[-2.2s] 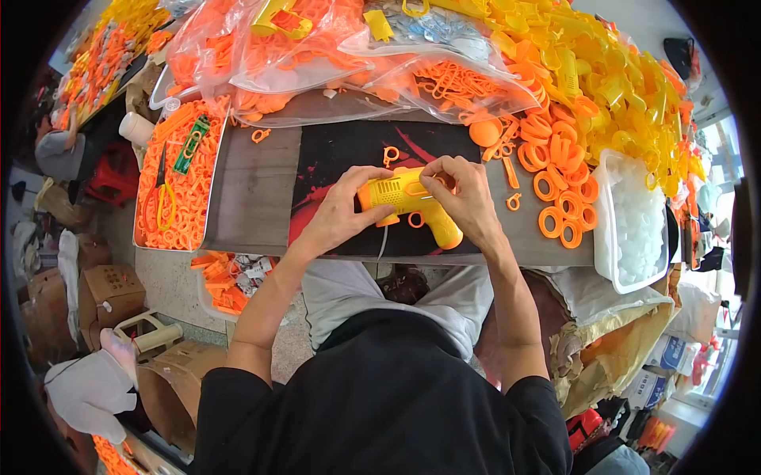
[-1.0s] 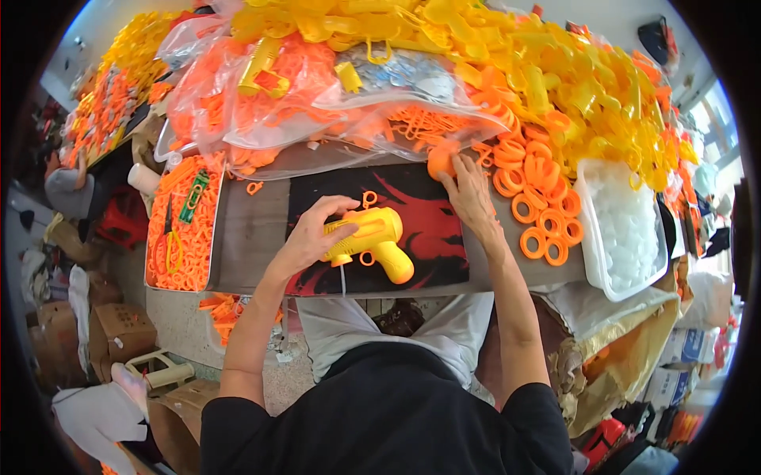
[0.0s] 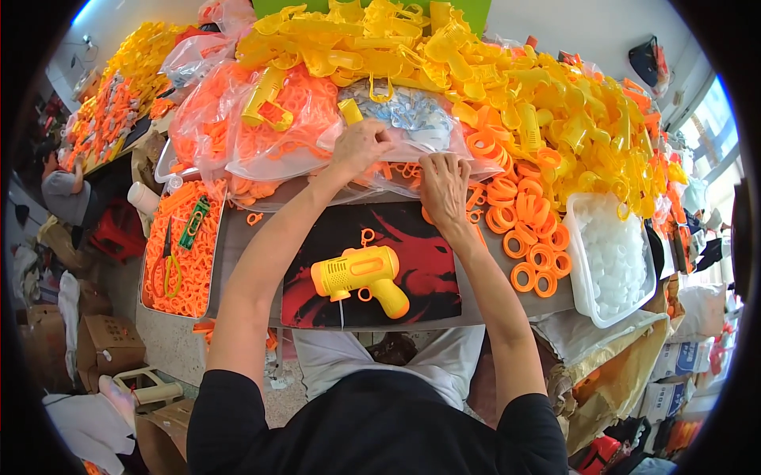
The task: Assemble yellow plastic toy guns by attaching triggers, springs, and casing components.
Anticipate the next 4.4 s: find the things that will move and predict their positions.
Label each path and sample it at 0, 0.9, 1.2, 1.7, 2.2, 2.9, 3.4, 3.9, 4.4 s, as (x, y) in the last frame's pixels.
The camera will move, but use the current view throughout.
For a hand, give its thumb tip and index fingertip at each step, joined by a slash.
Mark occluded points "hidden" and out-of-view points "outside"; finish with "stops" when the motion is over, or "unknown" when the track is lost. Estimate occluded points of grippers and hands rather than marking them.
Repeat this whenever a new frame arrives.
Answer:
assembled yellow toy gun: (360, 273) (360, 273) (360, 273) (360, 273) (372, 273) (371, 272) (373, 271) (382, 270) (574, 388)
small blue sticker: hidden hidden (401, 197) (397, 214) (413, 255) (374, 261) (374, 263) (373, 264) (574, 386)
left hand: (393, 147)/(383, 144) (405, 168)/(401, 167) (393, 200)/(390, 190) (383, 216)/(390, 185) (365, 275)/(365, 261) (364, 273)/(358, 260) (366, 275)/(361, 263) (360, 271)/(361, 260) (366, 315)/(375, 293)
right hand: (426, 174)/(423, 158) (432, 178)/(436, 167) (414, 184)/(413, 191) (410, 214)/(410, 224) (426, 253)/(432, 257) (391, 256)/(398, 250) (389, 251)/(383, 244) (380, 260)/(382, 246) (569, 394)/(597, 383)

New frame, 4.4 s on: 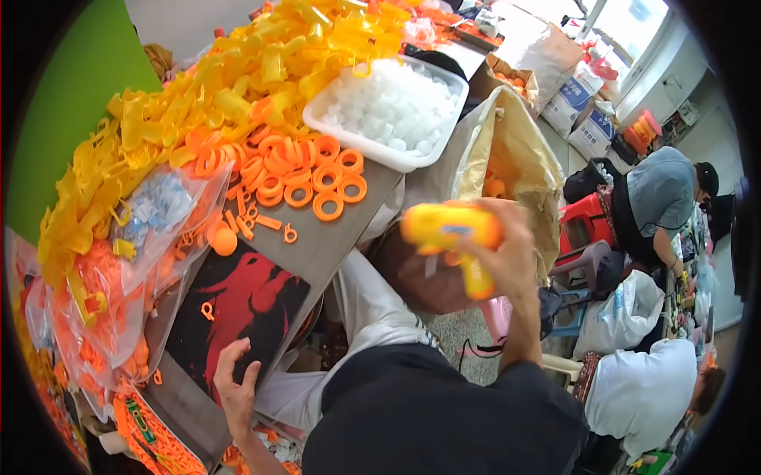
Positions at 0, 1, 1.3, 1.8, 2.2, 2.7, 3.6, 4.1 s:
yellow casing with loop handle: (86, 297) (86, 297) (86, 297) (86, 297) (86, 297) (86, 297) (61, 309) (145, 367)
left hand: (258, 362)/(246, 343) (269, 422)/(249, 379) (280, 435)/(267, 398) (277, 425)/(257, 384) (271, 414)/(247, 373) (178, 359)/(169, 353) (62, 310)/(63, 306) (141, 344)/(143, 332)
right hand: (461, 240)/(476, 204) (427, 322)/(432, 331) (446, 338)/(453, 346) (438, 352)/(445, 355) (444, 338)/(451, 337) (375, 252)/(371, 257) (270, 268)/(270, 266) (263, 270)/(263, 269)

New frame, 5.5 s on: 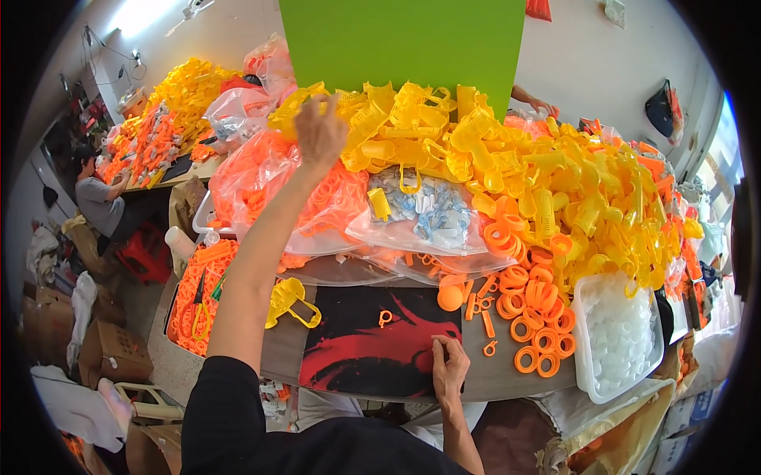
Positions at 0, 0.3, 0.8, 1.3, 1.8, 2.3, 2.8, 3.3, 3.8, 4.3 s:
yellow casing with loop handle: (289, 303) (289, 303) (289, 303) (289, 303) (289, 303) (289, 303) (289, 303) (289, 303) (310, 294) hidden
yellow gun casing half: hidden hidden hidden hidden hidden hidden (448, 133) (357, 357) (350, 345) (350, 345)
left hand: (341, 121)/(335, 96) (393, 146)/(399, 119) (353, 114)/(345, 104) (380, 109)/(381, 96) (460, 143)/(453, 134) (456, 141)/(441, 140) (410, 109)/(408, 96) (351, 347)/(351, 328) (315, 300)/(315, 292) (423, 201)/(423, 149)
right hand: (438, 341)/(437, 338) (436, 343)/(436, 339) (436, 344)/(435, 340) (435, 345)/(436, 340) (434, 342)/(435, 339) (430, 343)/(430, 339) (425, 340)/(425, 337) (400, 327)/(388, 313) (418, 339)/(415, 329) (400, 353)/(403, 330)

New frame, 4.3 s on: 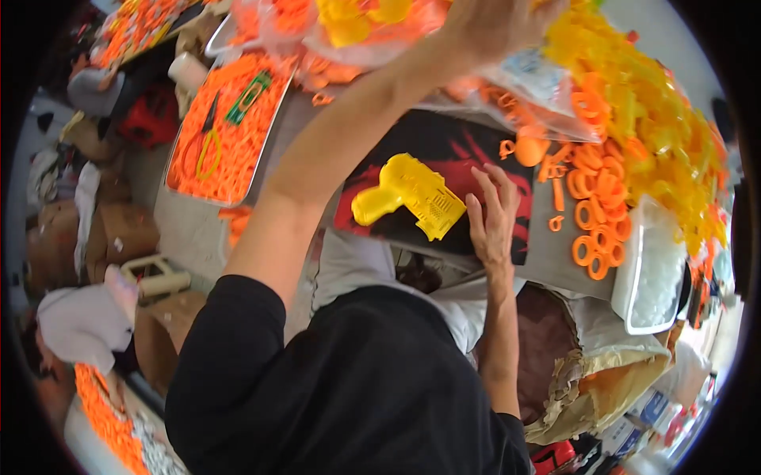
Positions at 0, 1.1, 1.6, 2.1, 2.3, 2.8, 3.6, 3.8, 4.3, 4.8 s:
yellow gun casing half: (410, 194) (410, 194) (410, 194) (410, 194) (410, 194) (410, 194) (410, 194) (410, 194) (410, 194) (415, 166)
white motor mechanism with tube: hidden hidden hidden (269, 229) (215, 236) (206, 249) (390, 289) (397, 288) (508, 294) (457, 211)
orange battery box: hidden hidden hidden hidden hidden hidden hidden hidden (448, 270) (520, 212)
left hand: (549, 24)/outside (250, 307)/(249, 299) (290, 243)/(289, 230) (263, 240)/(254, 227) (222, 242)/(214, 231) (201, 256)/(201, 231) (379, 283)/(399, 261) (384, 280)/(406, 260) (390, 175)/(394, 147) (408, 160)/(397, 138)
right hand: (461, 202)/(469, 173) (447, 182)/(433, 167) (458, 185)/(447, 166) (459, 208)/(450, 197) (451, 213)/(443, 204) (321, 280)/(304, 274) (387, 251)/(384, 248) (392, 253)/(391, 252) (550, 261)/(527, 269) (442, 186)/(443, 186)

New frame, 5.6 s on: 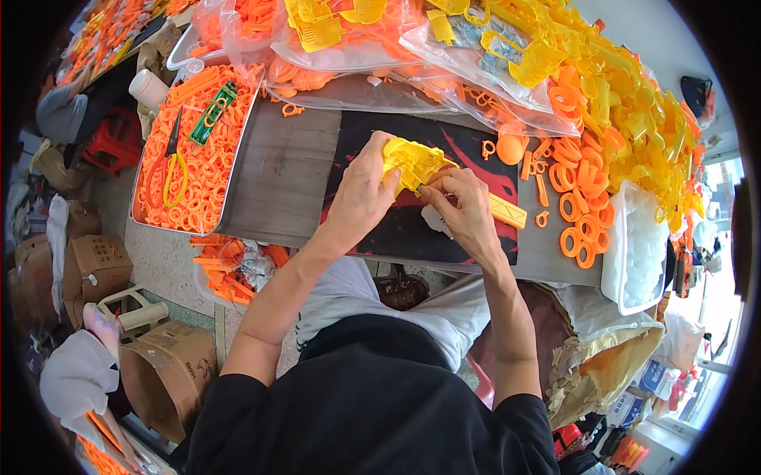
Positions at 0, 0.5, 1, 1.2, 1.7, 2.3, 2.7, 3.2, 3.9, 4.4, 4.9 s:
yellow gun casing half: (410, 164) (422, 172) (394, 163) (401, 168) (405, 166) (406, 161) (408, 161) (407, 162) (405, 159) (396, 155) (396, 157)
white motor mechanism with tube: (436, 218) (437, 223) (427, 214) (434, 214) (410, 210) (420, 206) (413, 207) (426, 199) (430, 190) (427, 197) (429, 197)
orange battery box: (505, 211) (505, 211) (505, 211) (484, 206) (498, 192) (396, 182) (384, 170) (388, 177) (380, 169) (390, 172) (386, 170)
left hand: (398, 171)/(394, 145) (408, 182)/(409, 157) (391, 177)/(389, 159) (401, 182)/(395, 175) (406, 175)/(402, 166) (404, 195)/(390, 163) (393, 185)/(397, 150) (388, 191)/(386, 153) (390, 179)/(387, 147) (390, 185)/(389, 151) (389, 183)/(385, 154)
right hand: (422, 193)/(430, 196) (426, 197)/(433, 197) (404, 181)/(419, 181) (477, 192)/(484, 177) (505, 213)/(522, 195) (434, 227)/(440, 214) (435, 191)/(438, 189) (512, 172)/(524, 160) (448, 175)/(447, 166) (419, 166)/(418, 155) (421, 162)/(417, 152)

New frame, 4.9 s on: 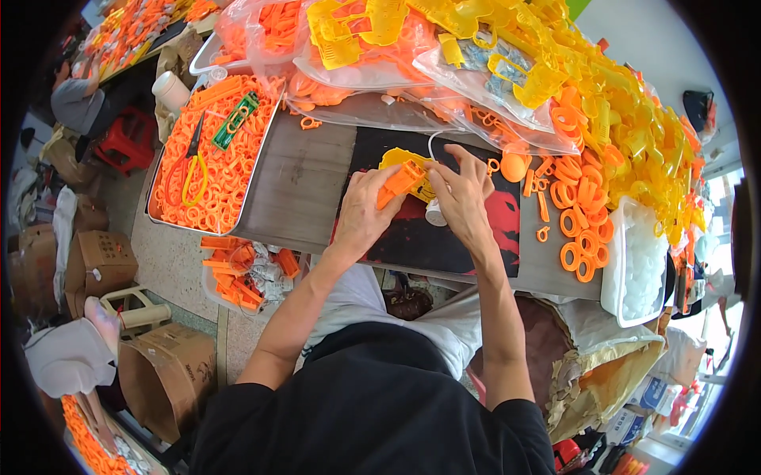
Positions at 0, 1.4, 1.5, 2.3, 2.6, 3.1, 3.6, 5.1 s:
yellow gun casing half: (408, 172) (429, 186) (428, 185) (432, 190) stops
white motor mechanism with tube: (438, 211) (456, 189) (457, 188) (426, 160) (429, 166) (436, 161) (431, 158) (444, 169)
orange battery box: (400, 183) hidden hidden (374, 212) (372, 213) (378, 211) (375, 210) (385, 206)
left hand: (401, 197)/(398, 168) (429, 195)/(426, 187) (428, 195)/(426, 186) (427, 178)/(434, 151) (426, 183)/(434, 151) (429, 179)/(438, 148) (426, 177)/(435, 147) (426, 179)/(452, 159)
right hand: (431, 177)/(428, 169) (465, 180)/(465, 176) (470, 178)/(466, 179) (450, 175)/(443, 154) (412, 257)/(410, 243) (426, 189)/(430, 183) (434, 200)/(436, 182) (435, 205)/(463, 155)

